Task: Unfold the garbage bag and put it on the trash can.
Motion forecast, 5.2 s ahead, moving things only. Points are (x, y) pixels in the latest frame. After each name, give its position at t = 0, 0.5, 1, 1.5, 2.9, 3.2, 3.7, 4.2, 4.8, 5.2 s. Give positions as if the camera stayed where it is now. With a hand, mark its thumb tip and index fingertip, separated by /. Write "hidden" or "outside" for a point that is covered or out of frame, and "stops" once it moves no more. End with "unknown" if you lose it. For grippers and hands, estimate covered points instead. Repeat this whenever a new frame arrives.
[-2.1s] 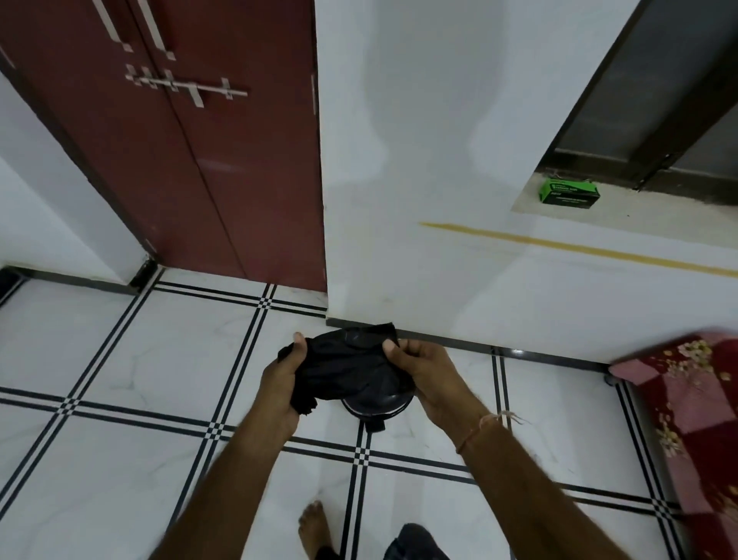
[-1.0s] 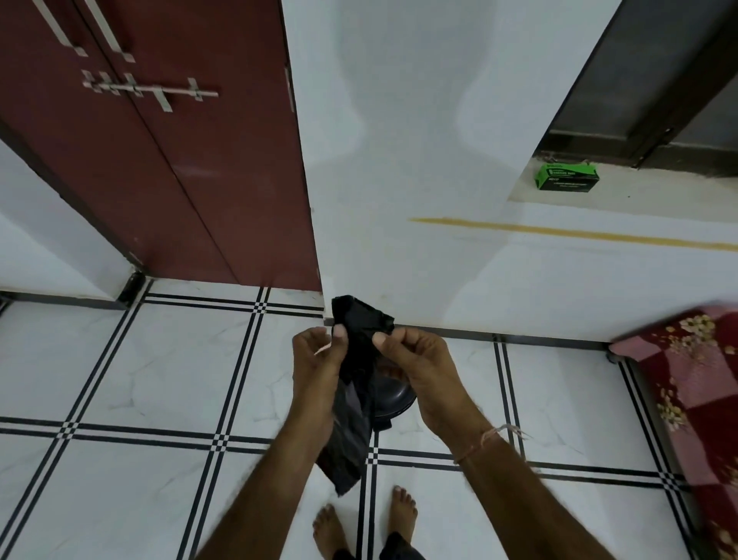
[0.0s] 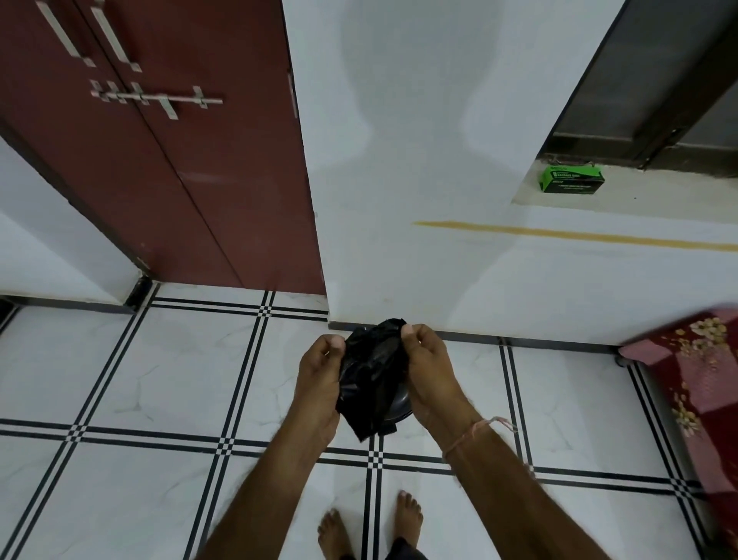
black garbage bag: (372, 375) (372, 364) (396, 361) (373, 363) (334, 361) (342, 292) (350, 369) (363, 375) (371, 369) (391, 366)
left hand: (345, 331)/(358, 348) (313, 340)/(323, 338) (388, 342)/(394, 344) (383, 338)/(372, 353) (237, 350)/(270, 340) (245, 283)/(265, 277) (276, 337)/(300, 344) (311, 351)/(315, 373) (314, 357)/(331, 364) (350, 363)/(363, 366)
right hand: (404, 326)/(393, 336) (422, 310)/(407, 316) (401, 277)/(401, 296) (395, 321)/(397, 339) (418, 337)/(420, 356) (438, 234)/(424, 249) (409, 336)/(406, 354) (430, 344)/(421, 359) (442, 334)/(427, 342) (442, 345)/(427, 347)

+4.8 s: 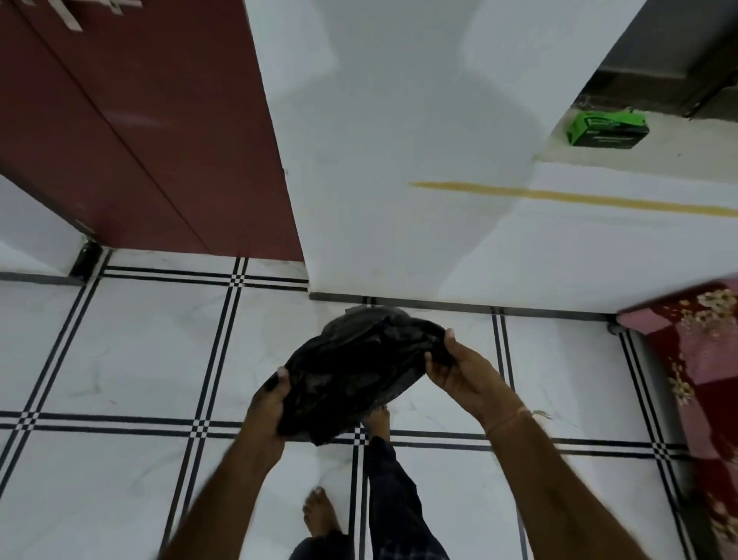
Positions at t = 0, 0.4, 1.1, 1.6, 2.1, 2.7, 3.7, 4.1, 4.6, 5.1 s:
black garbage bag: (357, 375) (380, 356) (362, 344) (367, 342) (369, 340) (368, 347) (371, 351) stops
left hand: (285, 363)/(307, 367) (333, 352)/(348, 354) (316, 337)/(332, 336) (320, 339)/(328, 333) (327, 336)/(335, 330) (324, 356)/(331, 352) (326, 373)/(332, 374) (327, 368)/(334, 370) (332, 367)/(337, 374) (337, 382)/(338, 381)
right hand: (447, 331)/(428, 340) (441, 331)/(423, 332) (412, 320)/(410, 329) (413, 325)/(406, 319) (401, 322)/(395, 320) (412, 346)/(407, 346) (421, 366)/(417, 370) (420, 362)/(412, 367) (409, 372)/(402, 377) (405, 383)/(395, 382)

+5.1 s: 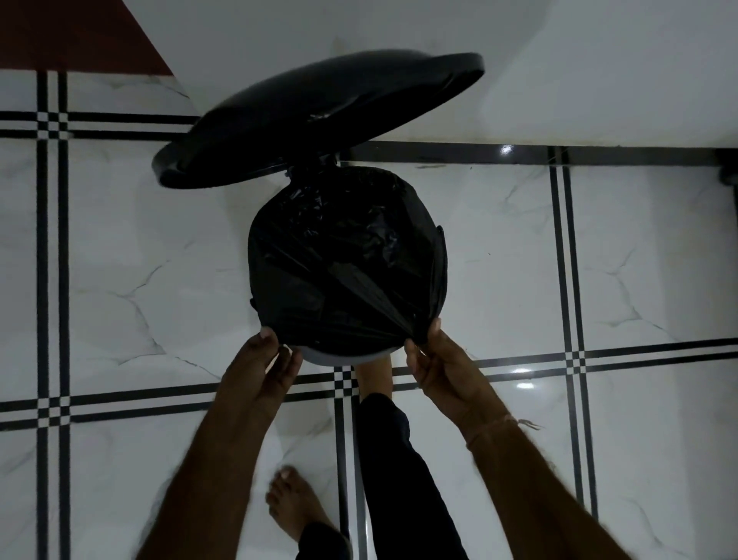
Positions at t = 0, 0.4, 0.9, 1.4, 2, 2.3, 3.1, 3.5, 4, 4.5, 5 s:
left hand: (280, 332)/(282, 329) (277, 338)/(276, 333) (278, 343)/(302, 343) (287, 349)/(305, 344) (287, 348)/(307, 344) (298, 367)/(311, 359) (324, 353)/(319, 349) (272, 320)/(289, 320) (211, 291)/(238, 298) (233, 253)/(258, 268) (230, 255)/(253, 280)
right hand: (432, 320)/(408, 317) (420, 330)/(415, 336) (422, 327)/(401, 321) (422, 338)/(407, 332) (418, 333)/(402, 329) (409, 345)/(406, 350) (396, 328)/(399, 330) (447, 294)/(423, 293) (453, 252)/(443, 256) (313, 273)/(333, 255) (347, 281)/(350, 269)

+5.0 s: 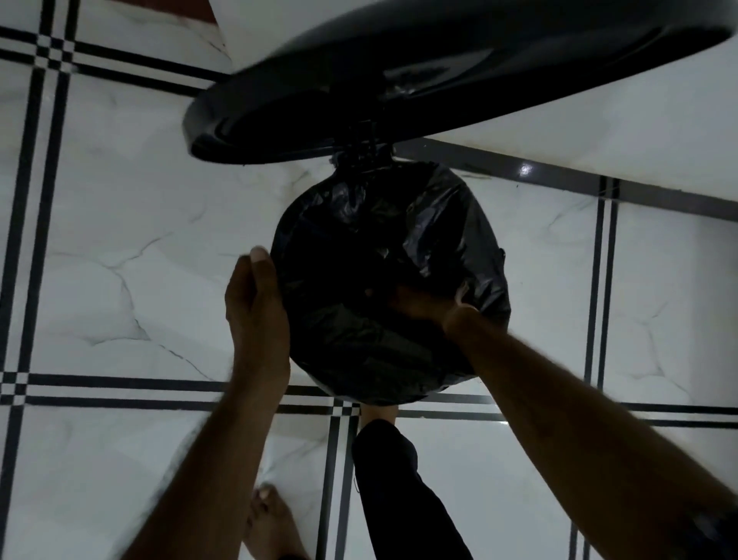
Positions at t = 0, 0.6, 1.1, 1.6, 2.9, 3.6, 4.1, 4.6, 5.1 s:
left hand: (257, 251)/(279, 286) (287, 356)/(313, 358) (323, 357)/(323, 350) (327, 365)/(329, 360) (317, 346)/(323, 338) (296, 352)/(329, 345) (250, 265)/(267, 271) (288, 215)/(296, 199) (283, 215)/(292, 200)
right hand: (378, 296)/(379, 280) (495, 342)/(468, 347) (461, 345)/(461, 346) (478, 354)/(458, 353) (499, 281)/(474, 291) (346, 388)/(346, 373) (493, 227)/(494, 217) (348, 279)/(343, 275) (389, 240)/(396, 232)

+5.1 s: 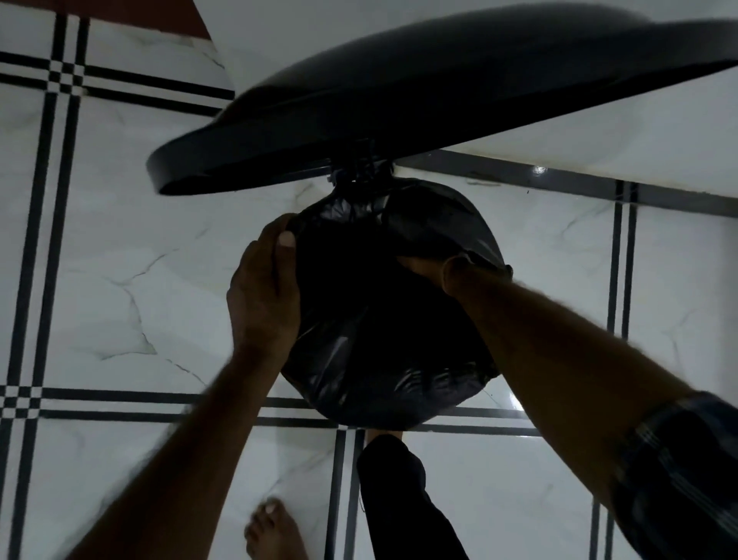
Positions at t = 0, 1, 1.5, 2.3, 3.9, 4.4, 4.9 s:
left hand: (277, 236)/(288, 219) (278, 231)/(300, 229) (253, 317)/(277, 346) (336, 398)/(346, 388) (292, 384)/(321, 381) (359, 403)/(380, 413) (357, 413)/(364, 407)
right hand: (391, 254)/(399, 244) (398, 246)/(406, 254) (514, 326)/(484, 325) (486, 373)/(451, 365) (512, 341)/(474, 342) (471, 394)/(423, 389) (463, 391)/(453, 401)

